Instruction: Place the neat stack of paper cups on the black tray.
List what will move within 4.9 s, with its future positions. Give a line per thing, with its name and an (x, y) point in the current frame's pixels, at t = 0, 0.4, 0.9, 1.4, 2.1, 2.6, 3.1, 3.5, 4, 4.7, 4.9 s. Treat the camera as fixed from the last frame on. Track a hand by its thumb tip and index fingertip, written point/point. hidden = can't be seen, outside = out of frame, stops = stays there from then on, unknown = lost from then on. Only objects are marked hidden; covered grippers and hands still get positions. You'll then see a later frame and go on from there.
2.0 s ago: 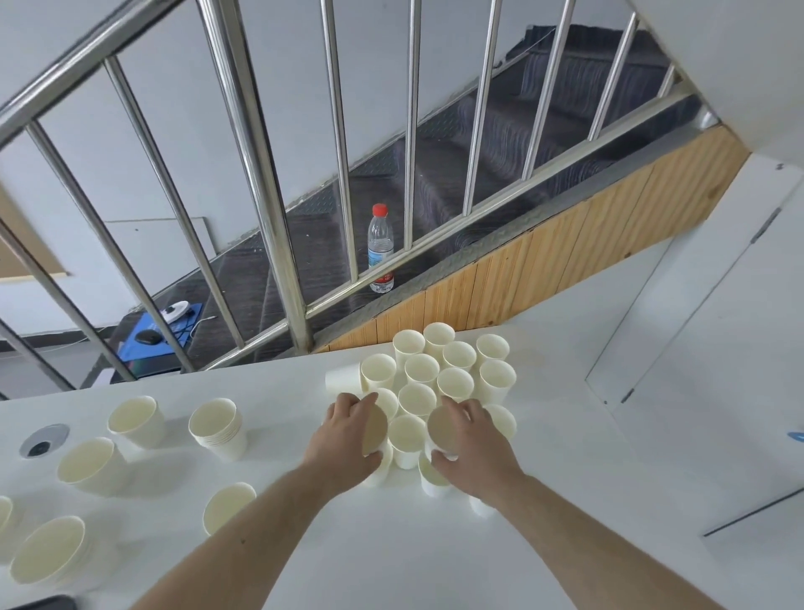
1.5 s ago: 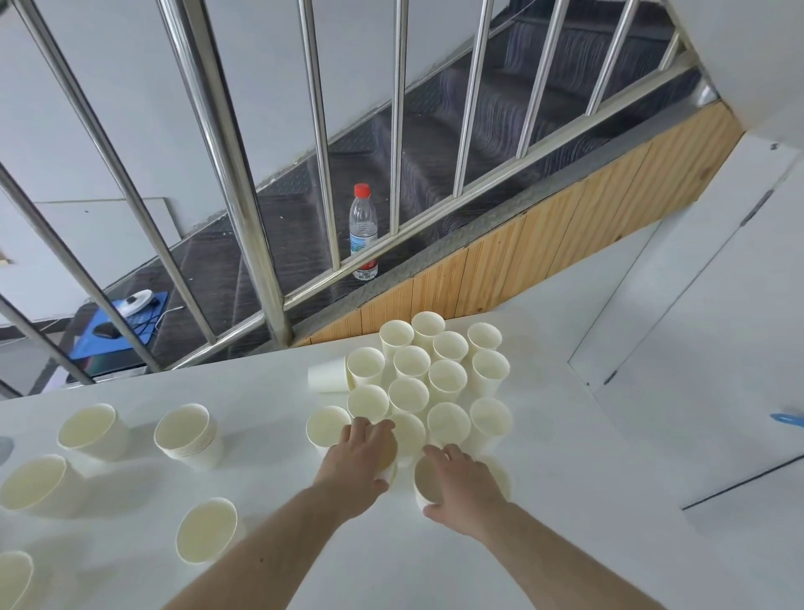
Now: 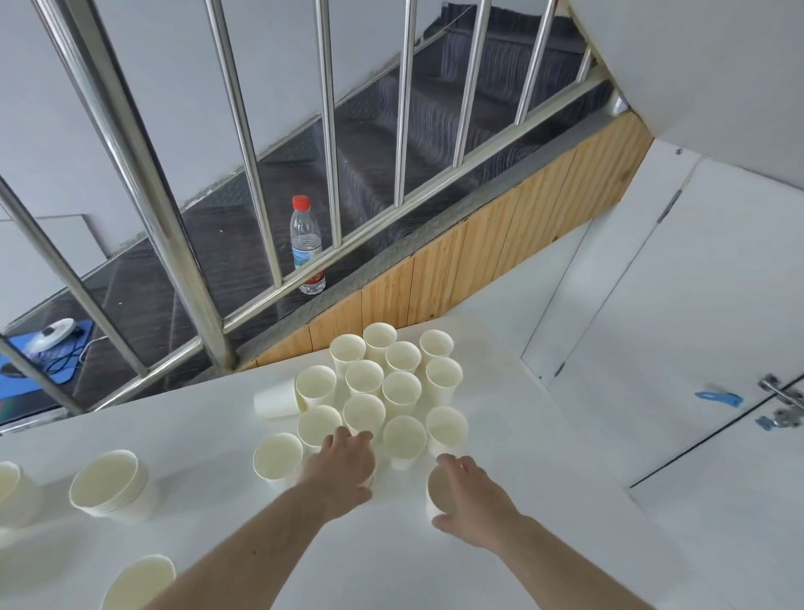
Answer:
stack of white paper cups: (364, 465) (379, 445) (414, 402) (415, 436) (413, 352) (412, 394) (417, 341) (415, 328) (414, 358) (361, 304) (354, 318)
stack of white paper cups: (440, 492) (436, 459) (460, 396) (447, 429) (451, 347) (443, 378) (448, 339) (446, 314) (437, 345) (396, 301) (384, 309)
left hand: (372, 485)/(369, 428) (385, 461)/(388, 406) (421, 422)/(423, 367) (419, 458)/(422, 403) (421, 368)/(414, 319) (420, 413)/(411, 364) (426, 356)/(414, 305) (421, 343)/(412, 293) (419, 377)/(410, 333) (371, 321)/(350, 271) (362, 333)/(344, 285)
right hand: (433, 513)/(439, 454) (428, 472)/(437, 411) (448, 411)/(461, 354) (448, 450)/(437, 396) (445, 365)/(448, 308) (439, 399)/(434, 351) (441, 357)/(440, 306) (437, 332)/(442, 281) (434, 363)/(428, 318) (392, 316)/(394, 263) (382, 326)/(378, 274)

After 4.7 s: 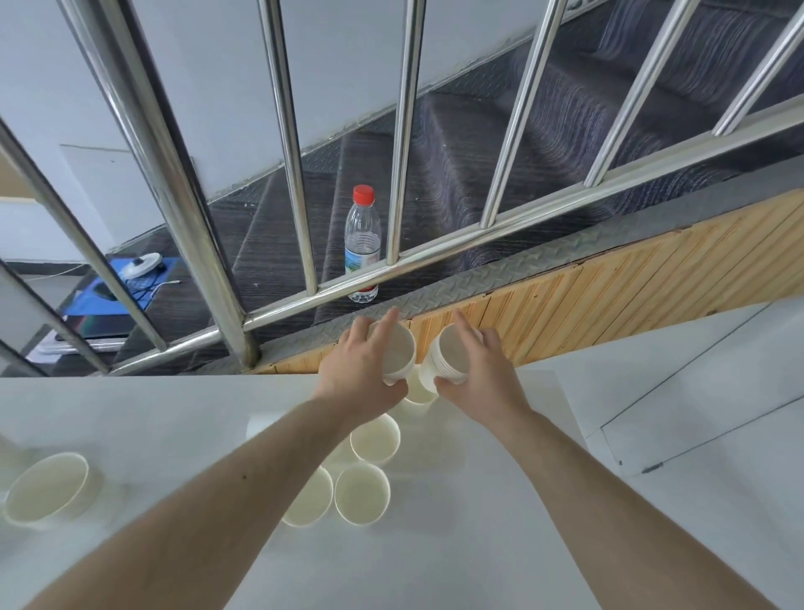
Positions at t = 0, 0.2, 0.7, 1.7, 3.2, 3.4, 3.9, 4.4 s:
stack of white paper cups: (396, 352) (386, 363) (379, 382) (331, 418) (232, 472) (149, 547) outside outside
stack of white paper cups: (446, 357) (428, 360) (420, 384) (370, 417) (310, 464) (260, 534) outside outside
left hand: (404, 378)/(394, 303) (391, 386)/(384, 317) (387, 403)/(373, 349) (336, 444)/(326, 377) (242, 518)/(229, 409) (150, 608)/(149, 469) outside unknown
right hand: (435, 376)/(458, 304) (420, 381)/(434, 310) (412, 408)/(417, 347) (362, 449)/(372, 370) (294, 508)/(313, 402) (233, 598)/(263, 469) outside outside

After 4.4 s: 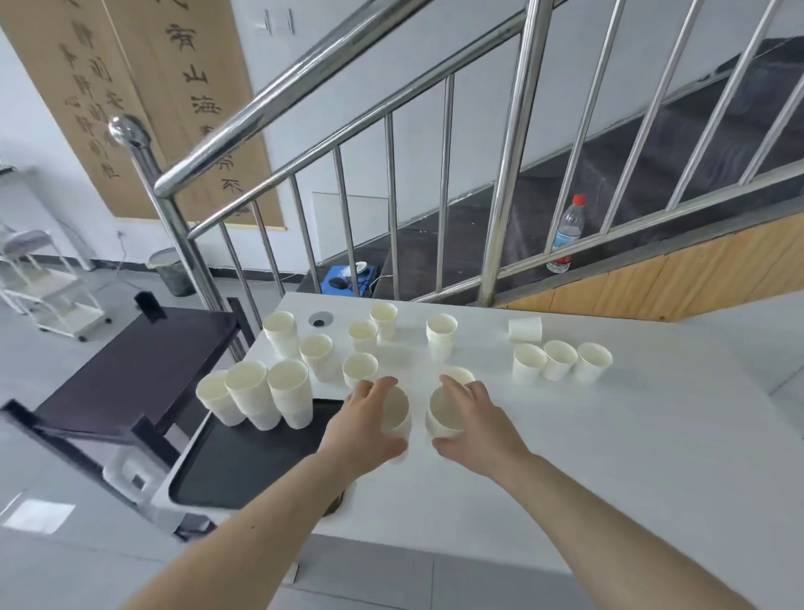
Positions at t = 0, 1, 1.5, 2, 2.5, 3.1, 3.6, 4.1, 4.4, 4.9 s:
stack of white paper cups: (394, 414) (203, 430) (214, 431) (201, 429) (194, 431) (194, 431) hidden hidden hidden hidden
stack of white paper cups: (443, 414) (240, 434) (239, 432) (232, 432) (234, 424) (234, 424) hidden hidden hidden hidden
white paper cup: (457, 377) (457, 377) (457, 377) (457, 377) (457, 377) (457, 377) (449, 383) (456, 366) (456, 300) (432, 336)
short stack of white paper cups: (361, 371) (361, 371) (361, 371) (361, 371) (361, 371) (361, 372) (362, 372) (408, 345) (406, 341) (385, 315)
left hand: (401, 437)/(394, 375) (199, 447)/(203, 398) (208, 444)/(215, 401) (209, 434)/(219, 391) (300, 428)/(312, 391) (377, 383)/(387, 353) (368, 381)/(378, 353) (414, 352)/(417, 328) (412, 352)/(409, 332) (394, 318)/(390, 294)
right hand: (436, 436)/(441, 373) (226, 453)/(249, 405) (224, 452)/(252, 404) (220, 452)/(247, 407) (312, 444)/(335, 394) (425, 417)/(446, 375) (433, 390)/(447, 350) (451, 367)/(453, 337) (446, 300)/(455, 265) (427, 342)/(428, 313)

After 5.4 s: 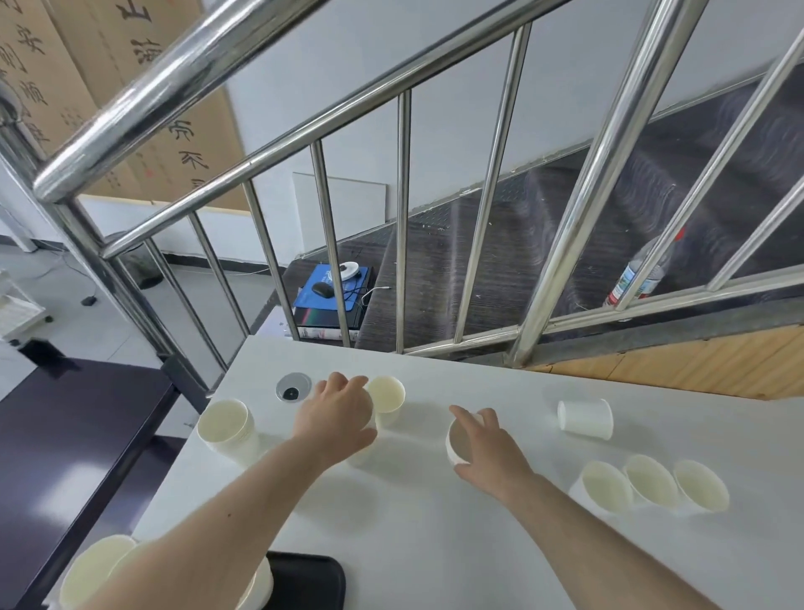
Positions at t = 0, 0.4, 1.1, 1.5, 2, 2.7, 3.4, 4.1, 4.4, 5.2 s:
white paper cup: (459, 443) (418, 384) (385, 397) (392, 408) (406, 425) (413, 427) (445, 450) (438, 524) (423, 591) outside
short stack of white paper cups: (362, 421) (361, 437) (336, 426) (353, 432) (344, 439) (344, 439) hidden hidden hidden hidden
short stack of white paper cups: (280, 471) (280, 471) (280, 471) (280, 471) (295, 466) (300, 393) (354, 442) (381, 516) (368, 579) outside
left hand: (376, 423)/(365, 372) (362, 462)/(368, 406) (338, 449)/(343, 391) (352, 457)/(359, 400) (324, 478)/(305, 404) (309, 413)/(297, 338) (354, 465)/(366, 397) (377, 531)/(398, 447) (359, 603)/(377, 495) outside
right hand: (459, 463)/(451, 407) (409, 399)/(427, 343) (382, 414)/(383, 359) (387, 424)/(388, 368) (400, 449)/(404, 388) (407, 450)/(417, 386) (440, 473)/(450, 403) (431, 558)/(444, 465) outside/(428, 531) outside/(307, 572)

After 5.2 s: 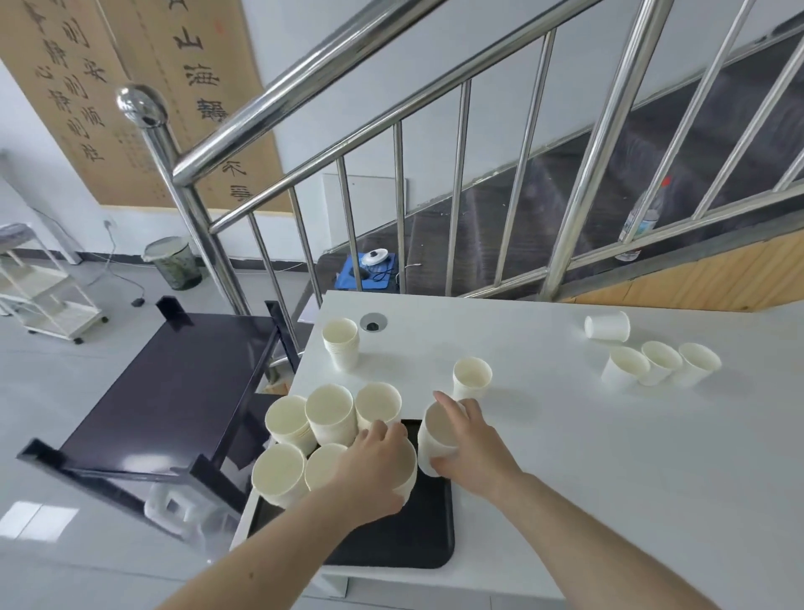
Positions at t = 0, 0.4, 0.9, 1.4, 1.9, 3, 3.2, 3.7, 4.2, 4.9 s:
white paper cup: (437, 438) (422, 429) (417, 430) (423, 433) stops
white paper cup: (471, 379) (471, 379) (471, 379) (471, 379) (467, 379) (492, 367) (534, 362) (666, 331) (687, 332) (673, 356)
short stack of white paper cups: (401, 469) (392, 484) (389, 478) (383, 493) stops
short stack of white paper cups: (342, 343) (342, 343) (342, 343) (342, 343) (342, 343) (408, 336) (463, 332) (622, 323) (652, 342) (649, 351)
left hand: (399, 484)/(402, 439) (385, 502)/(398, 445) (389, 495)/(399, 432) (420, 462)/(402, 424) (411, 354)/(397, 338) (408, 346)/(410, 318) (463, 343)/(467, 311) (625, 341)/(621, 300) (653, 362)/(649, 322) (666, 336)/(638, 313)
right hand: (437, 457)/(436, 390) (415, 449)/(429, 389) (419, 451)/(423, 393) (442, 442)/(441, 386) (481, 393)/(469, 351) (491, 369)/(483, 334) (533, 364)/(525, 326) (657, 344)/(649, 301) (676, 346)/(667, 307) (668, 380)/(648, 332)

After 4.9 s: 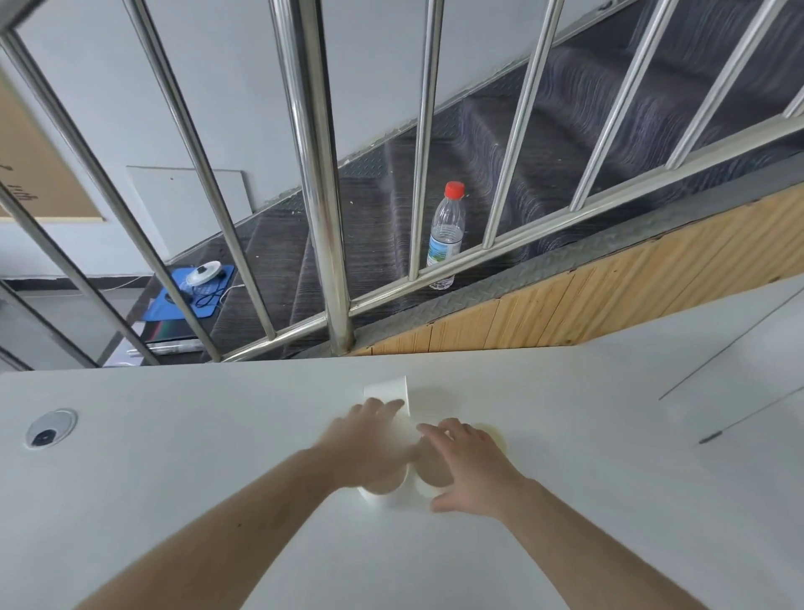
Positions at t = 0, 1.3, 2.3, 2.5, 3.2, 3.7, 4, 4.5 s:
white paper cup: (492, 440) (480, 414) (432, 473) (426, 481) outside outside outside outside
white paper cup: (387, 392) (392, 408) (380, 480) (377, 487) outside outside outside outside
left hand: (417, 444)/(402, 395) (415, 424)/(405, 361) (381, 507)/(384, 437) (380, 516)/(379, 443) outside outside outside outside
right hand: (429, 500)/(418, 420) (473, 422)/(475, 369) (436, 495)/(412, 439) (429, 503)/(412, 440) outside outside outside outside

